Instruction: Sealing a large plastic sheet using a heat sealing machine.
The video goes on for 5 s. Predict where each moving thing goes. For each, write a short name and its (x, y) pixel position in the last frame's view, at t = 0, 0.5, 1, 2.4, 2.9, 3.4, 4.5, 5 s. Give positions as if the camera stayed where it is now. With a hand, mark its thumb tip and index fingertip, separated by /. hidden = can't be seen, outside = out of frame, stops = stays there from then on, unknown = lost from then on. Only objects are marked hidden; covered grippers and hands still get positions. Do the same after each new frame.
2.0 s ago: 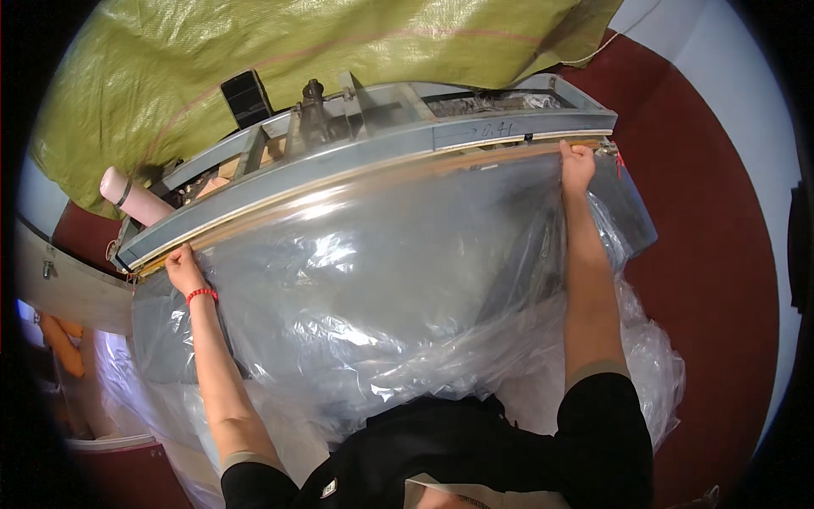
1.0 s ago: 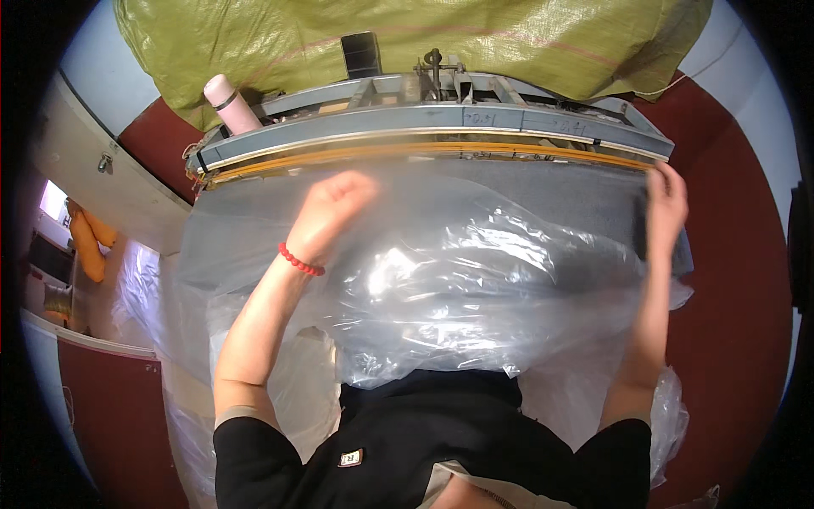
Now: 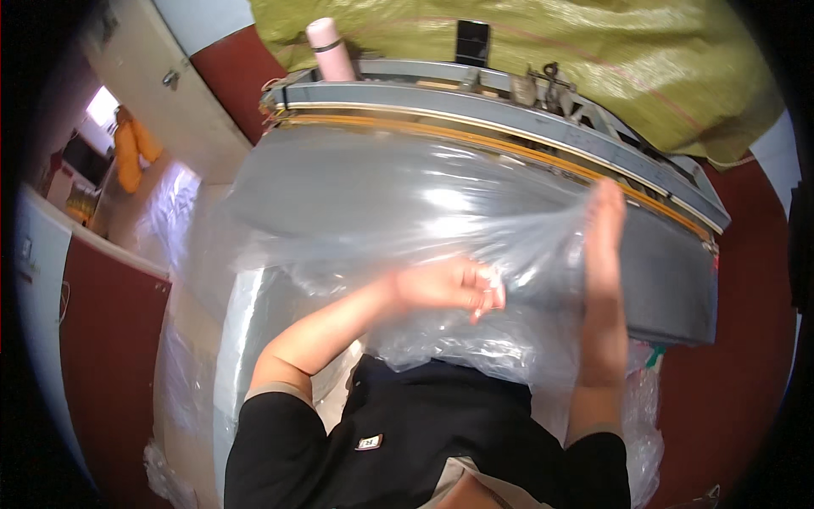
large clear plastic sheet: (445, 261) (420, 279) (446, 278) (525, 249) (517, 245) (454, 239) (485, 283) (486, 283)
left hand: (485, 301)/(493, 302) (204, 185)/(207, 182) (305, 204)/(303, 178) (310, 123)/(313, 132) (299, 125)/(307, 131) (278, 137)/(274, 132) (388, 201)/(381, 173) (360, 156)/(354, 149)
right hand: (606, 182)/(602, 178) (707, 277)/(704, 280) (713, 295)/(713, 302) (701, 231)/(697, 235) (707, 241)/(706, 240) (546, 157)/(556, 149) (680, 290)/(682, 299) (683, 288)/(684, 298)

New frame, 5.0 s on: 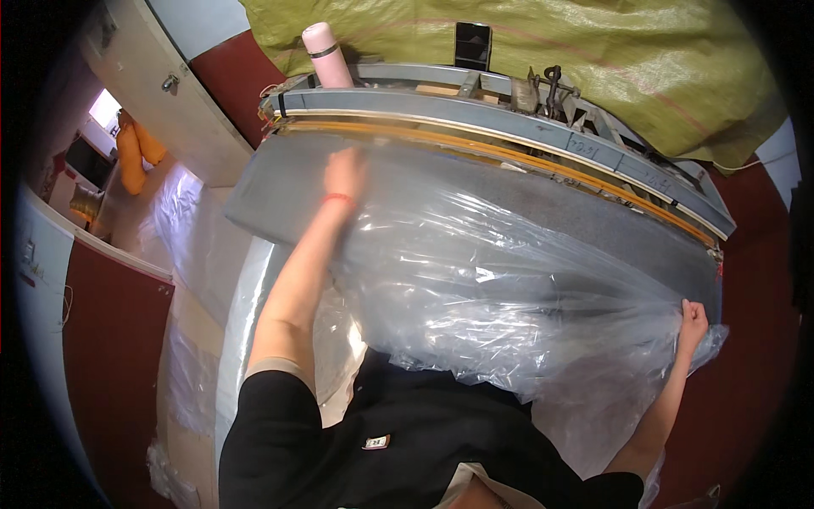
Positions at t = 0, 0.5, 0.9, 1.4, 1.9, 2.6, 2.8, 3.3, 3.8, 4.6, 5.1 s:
large clear plastic sheet: (490, 293) (506, 263) (505, 264) (502, 275) (493, 317) (457, 312) (419, 270) (438, 256) (360, 262) (263, 309) (309, 310)
left hand: (364, 161)/(358, 154) (340, 125)/(339, 130) (325, 129)/(324, 131) (358, 149)/(364, 155) (464, 207)/(445, 209) (237, 273)/(237, 266) (185, 161)/(174, 165) (282, 165)/(273, 153) (228, 240)/(231, 237) (226, 285)/(225, 281) (260, 347)/(262, 291)
right hand: (689, 300)/(690, 310) (684, 222)/(682, 227) (694, 226)/(693, 229) (685, 307)/(686, 313) (611, 297)/(624, 295) (685, 230)/(682, 228) (708, 273)/(705, 272) (714, 293)/(715, 303) (740, 282)/(740, 289) (280, 309)/(256, 266) (482, 245)/(454, 241)

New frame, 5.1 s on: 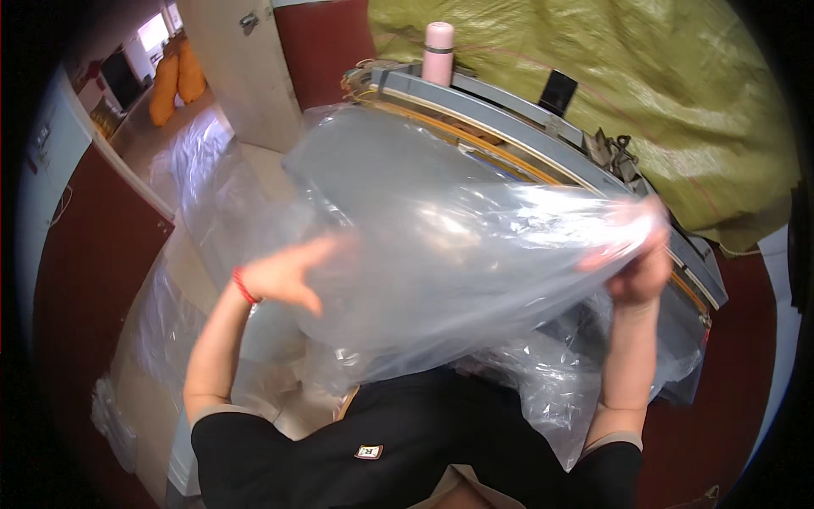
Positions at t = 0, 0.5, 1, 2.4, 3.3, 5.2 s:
large clear plastic sheet: (439, 267) (483, 206) (482, 271) (599, 349) (546, 313) (554, 282)
left hand: (327, 301)/(341, 244) (47, 208)/(52, 185) (204, 284)/(201, 285) (573, 285)/(569, 286) (384, 206)/(388, 208) (413, 115)/(412, 123)
right hand: (624, 239)/(606, 233) (682, 138)/(683, 121) (628, 272)/(623, 256) (677, 340)/(677, 345) (697, 360)/(695, 363) (696, 297)/(695, 299)

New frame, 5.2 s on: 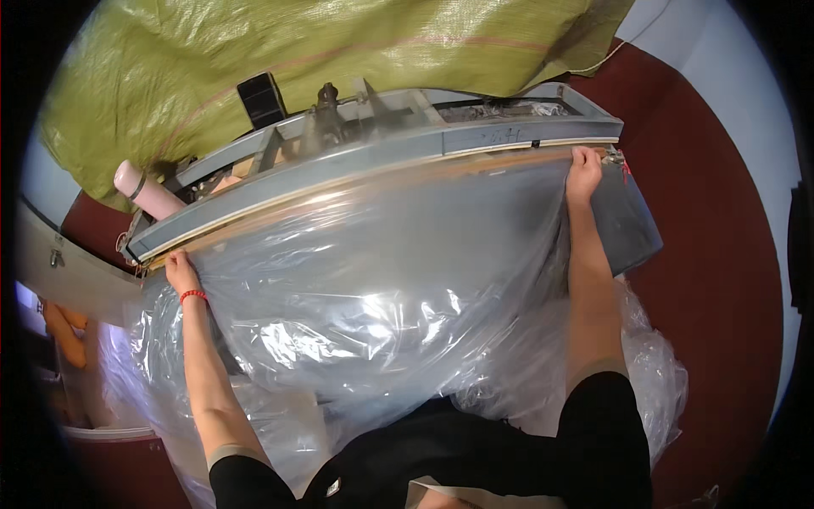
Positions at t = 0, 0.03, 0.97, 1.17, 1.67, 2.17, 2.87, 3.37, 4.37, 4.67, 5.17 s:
large clear plastic sheet: (388, 293) (389, 290) (335, 319) (314, 341) (380, 347) (381, 347) (384, 320) (394, 298) (446, 315) (429, 344) (372, 384)
left hand: (179, 248)/(184, 255) (180, 246)/(185, 253) (160, 288)/(156, 290) (155, 312)/(153, 315) (265, 352)/(240, 324) (239, 333)/(223, 315) (191, 276)/(195, 277) (179, 247)/(180, 251) (357, 420)/(356, 408) (272, 389)/(281, 391) (243, 375)/(207, 293)
right hand: (579, 149)/(580, 151) (579, 149)/(580, 151) (441, 163)/(450, 142) (402, 227)/(408, 217) (621, 215)/(629, 222) (626, 214)/(631, 221) (622, 186)/(620, 188) (585, 152)/(588, 155) (652, 233)/(653, 239) (624, 177)/(623, 180) (387, 229)/(397, 228)

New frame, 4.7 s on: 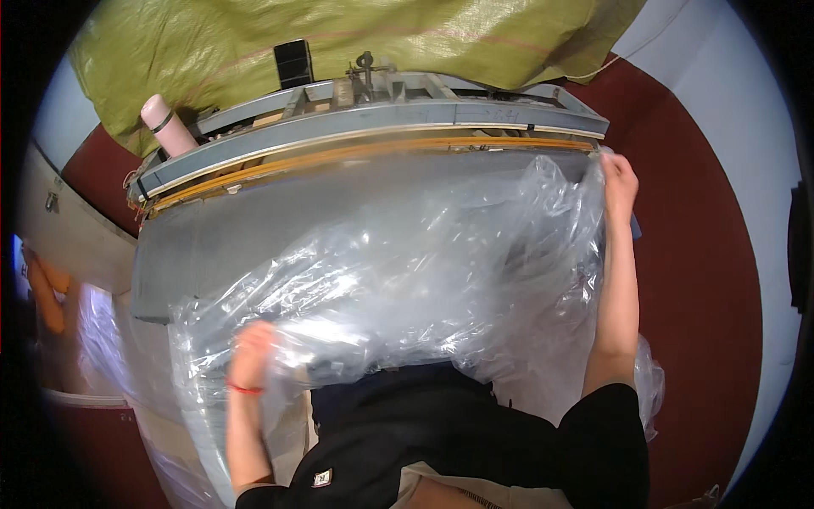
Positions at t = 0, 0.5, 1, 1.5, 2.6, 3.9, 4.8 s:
large clear plastic sheet: (426, 286) (382, 296) (384, 301) (367, 307) (342, 279) (485, 283) (389, 305)
left hand: (262, 339)/(270, 342) (265, 261)/(241, 186) (357, 167)/(355, 166) (320, 251)/(319, 238) (157, 250)/(139, 237) (543, 342)/(546, 308) (242, 365)/(241, 349)
right hand: (602, 158)/(602, 162) (418, 142)/(423, 146) (380, 163)/(376, 150) (354, 144)/(352, 147) (624, 196)/(624, 200) (622, 194)/(615, 199) (627, 198)/(626, 195)

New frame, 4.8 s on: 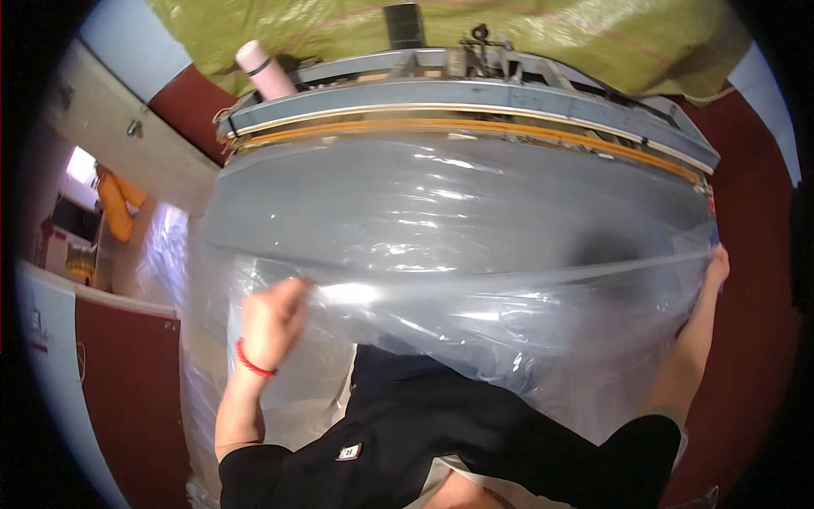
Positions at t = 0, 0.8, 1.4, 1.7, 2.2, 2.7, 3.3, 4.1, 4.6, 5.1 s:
large clear plastic sheet: (464, 286) (439, 274) (450, 270) (455, 270) (475, 281) (488, 283) (499, 245) (494, 230) (469, 247) (390, 289)
left hand: (300, 307)/(304, 291) (202, 240)/(207, 235) (289, 222)/(279, 195) (341, 198)/(334, 166) (381, 196)/(374, 163) (371, 156)/(369, 149) (269, 140)/(275, 147) (264, 142)/(267, 146) (275, 168)/(276, 169) (261, 234)/(263, 222)
right hand: (717, 246)/(717, 243) (718, 246)/(715, 246) (716, 244)/(712, 244) (719, 249)/(717, 250) (734, 323)/(729, 319) (737, 323)/(731, 318) (714, 192)/(712, 196) (696, 177)/(693, 179) (726, 226)/(726, 229) (351, 175)/(356, 157)

